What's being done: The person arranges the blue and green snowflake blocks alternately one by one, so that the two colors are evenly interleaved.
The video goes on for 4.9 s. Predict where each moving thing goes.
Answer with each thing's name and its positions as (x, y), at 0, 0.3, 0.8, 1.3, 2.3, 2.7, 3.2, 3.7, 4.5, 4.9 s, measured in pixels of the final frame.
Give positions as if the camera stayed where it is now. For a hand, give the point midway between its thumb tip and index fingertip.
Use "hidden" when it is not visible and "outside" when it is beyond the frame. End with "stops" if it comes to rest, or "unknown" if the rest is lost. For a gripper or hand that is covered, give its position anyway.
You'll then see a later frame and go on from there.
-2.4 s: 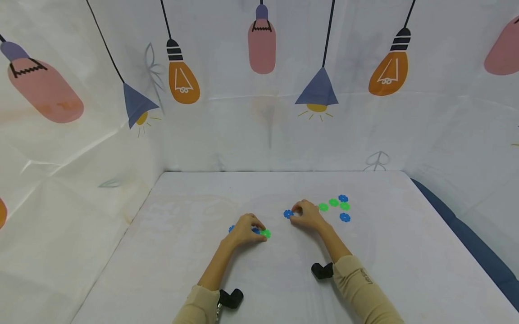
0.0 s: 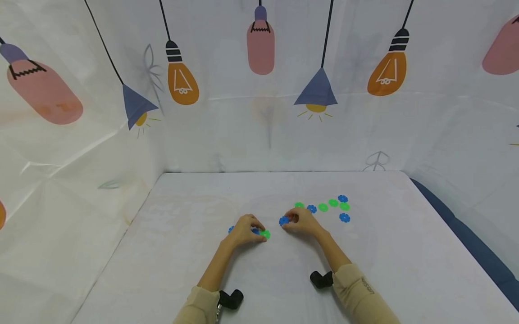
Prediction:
blue snowflake block: (284, 221) (279, 229) (275, 232) stops
right hand: (286, 224) (280, 232) (276, 237) (275, 237) (275, 237) (275, 237) (278, 236) (289, 224) (301, 213) (303, 212)

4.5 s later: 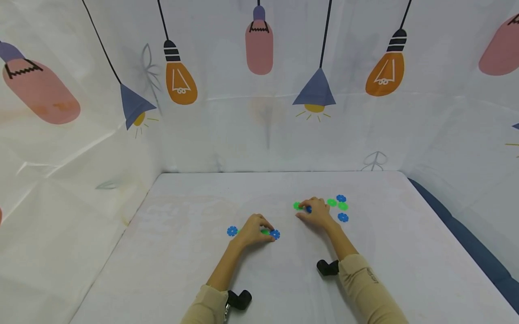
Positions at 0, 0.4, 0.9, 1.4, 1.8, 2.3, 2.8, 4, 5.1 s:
green snowflake block: (298, 206) (297, 206) (298, 207) (297, 207) (296, 207) (297, 209) (291, 220) (285, 233) (284, 233)
right hand: (300, 213) (301, 212) (302, 210) (302, 210) (300, 207) (299, 211) (293, 223) (286, 237) (285, 237)

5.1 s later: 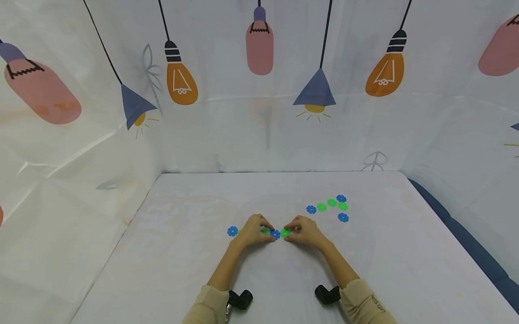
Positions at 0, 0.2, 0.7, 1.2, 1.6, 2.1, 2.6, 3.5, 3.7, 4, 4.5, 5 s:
left hand: (276, 238) (276, 238) (283, 237) (286, 238) stops
right hand: (286, 237) (286, 237) (287, 235) (300, 220) (310, 208) (312, 212) (315, 212) (311, 213) (310, 214) (311, 214) (309, 214) (310, 218)

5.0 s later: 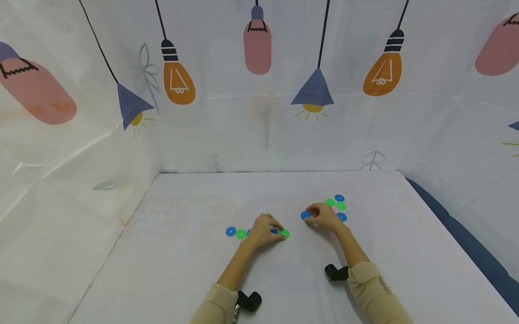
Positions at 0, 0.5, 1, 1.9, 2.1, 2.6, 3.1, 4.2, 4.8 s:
blue snowflake block: (306, 215) (302, 223) (297, 229) stops
left hand: (286, 237) (286, 237) (286, 237) (286, 237) (286, 237) (286, 237) (286, 237) (290, 236) (297, 237)
right hand: (308, 218) (304, 226) (300, 232) (297, 235) (297, 236) (296, 236) (296, 236) (295, 236) (311, 225)

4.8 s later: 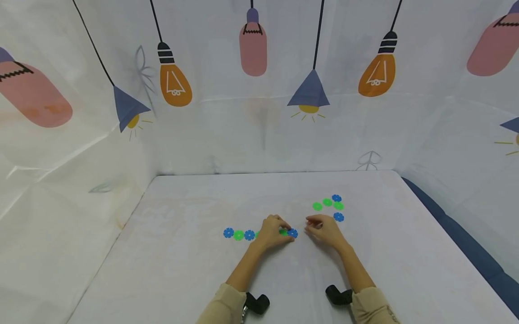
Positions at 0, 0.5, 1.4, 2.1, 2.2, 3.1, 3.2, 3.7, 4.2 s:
right hand: (308, 225) (319, 211) (324, 209) (320, 210) (319, 211) (317, 213) stops

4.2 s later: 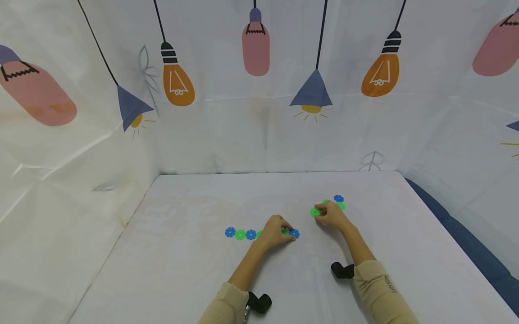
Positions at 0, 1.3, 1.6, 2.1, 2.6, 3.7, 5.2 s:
green snowflake block: (315, 212) (305, 230) stops
left hand: (296, 238) (296, 238) (296, 238) (296, 238) (296, 237) (299, 230) (307, 235)
right hand: (318, 215) (308, 234) (308, 235) (307, 235) (306, 236) (310, 233) (344, 220)

